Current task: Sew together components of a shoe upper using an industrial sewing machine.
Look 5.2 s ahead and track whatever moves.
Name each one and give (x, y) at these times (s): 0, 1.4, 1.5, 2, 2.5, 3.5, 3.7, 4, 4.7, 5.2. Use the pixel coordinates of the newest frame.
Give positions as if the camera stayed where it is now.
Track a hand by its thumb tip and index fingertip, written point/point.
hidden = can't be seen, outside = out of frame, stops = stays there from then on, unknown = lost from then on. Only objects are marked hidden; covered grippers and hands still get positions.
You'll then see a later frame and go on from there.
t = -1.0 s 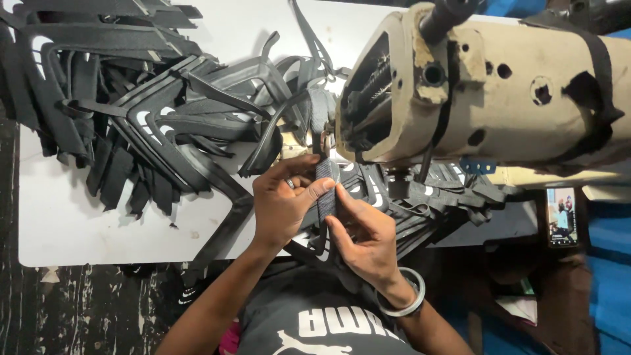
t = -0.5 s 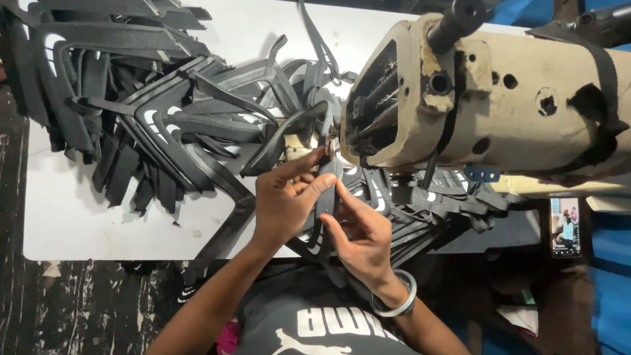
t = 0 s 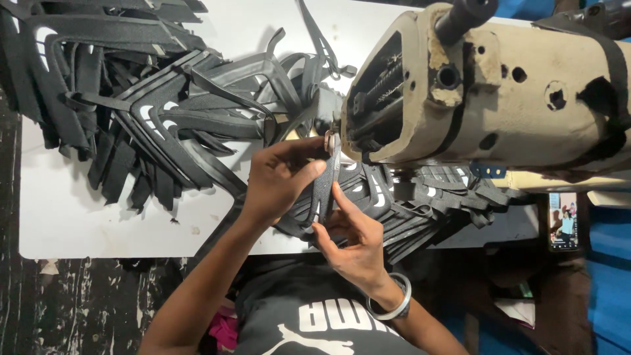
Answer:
black V-shaped strap with white logo: (321, 197) (319, 135) (321, 134) (318, 131) (299, 118) (282, 132) (272, 131) (270, 128) (264, 127) (264, 127)
black V-shaped strap with white logo: hidden hidden hidden hidden hidden hidden hidden hidden (352, 195) (377, 210)
left hand: (320, 165)/(323, 141) (320, 151)/(325, 141) (320, 152)/(325, 141) (322, 155)/(320, 142) (318, 145)/(325, 130) (316, 173)/(308, 143) (314, 195)/(310, 162) (316, 191)/(311, 156) (336, 196)/(333, 202) (337, 237)/(345, 230)
right hand: (315, 228)/(335, 181) (375, 182)/(342, 146) (380, 183)/(345, 146) (382, 175)/(382, 171) (514, 205)/(572, 203) (317, 215)/(325, 192) (321, 220)/(327, 198) (341, 202)/(345, 188) (363, 189)/(375, 176) (388, 202)/(390, 184)

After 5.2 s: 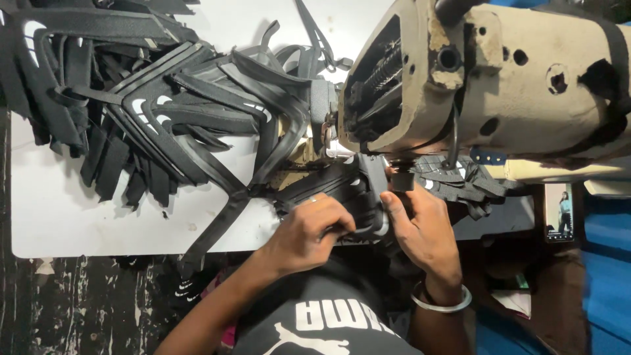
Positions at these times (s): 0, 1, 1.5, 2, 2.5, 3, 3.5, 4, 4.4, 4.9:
black V-shaped strap with white logo: (377, 202) (318, 210) (315, 207) (317, 200) (318, 185) (322, 165) (313, 131) (312, 136) (303, 122) (305, 117)
left hand: (336, 230)/(344, 223) (314, 172)/(312, 153) (316, 160)/(316, 145) (312, 157)/(311, 131) (308, 185)/(306, 179) (307, 156)/(304, 148) (310, 149)/(315, 141) (314, 159)/(313, 146) (307, 143)/(310, 127) (311, 152)/(318, 133)
right hand: (387, 194)/(389, 176) (318, 217)/(329, 174) (312, 226)/(330, 178) (313, 227)/(327, 187) (316, 206)/(324, 173) (334, 189)/(332, 168) (365, 183)/(333, 149) (407, 175)/(415, 169) (566, 205)/(591, 210) (531, 209)/(566, 192)

